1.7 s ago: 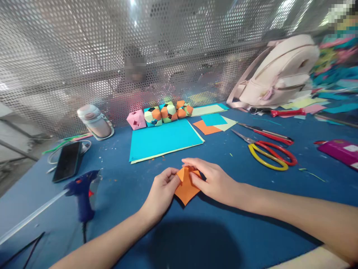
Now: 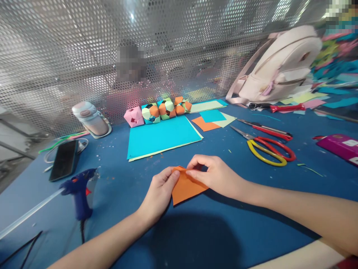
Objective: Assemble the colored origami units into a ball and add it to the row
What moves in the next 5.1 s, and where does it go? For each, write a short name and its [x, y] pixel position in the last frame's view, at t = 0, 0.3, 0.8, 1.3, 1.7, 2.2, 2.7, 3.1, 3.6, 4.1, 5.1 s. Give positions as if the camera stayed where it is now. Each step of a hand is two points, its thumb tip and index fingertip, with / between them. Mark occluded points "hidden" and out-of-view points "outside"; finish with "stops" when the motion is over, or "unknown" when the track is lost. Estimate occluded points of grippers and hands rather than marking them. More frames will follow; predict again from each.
left hand: [181, 170]/[187, 173] [182, 172]/[186, 172] [183, 173]/[184, 175] [184, 174]/[183, 174] [183, 173]/[184, 172] [180, 175]/[184, 171] [181, 172]/[187, 170] [189, 175]/[189, 173] [182, 175]/[185, 177] [182, 177]/[186, 179] [184, 179]/[185, 183]
right hand: [188, 170]/[190, 175] [187, 172]/[188, 176] [186, 173]/[186, 177] [188, 172]/[183, 174] [191, 169]/[184, 174] [195, 169]/[184, 176] [195, 169]/[185, 176] [195, 169]/[184, 176] [196, 172]/[182, 177] [192, 174]/[183, 175] [189, 174]/[185, 177]

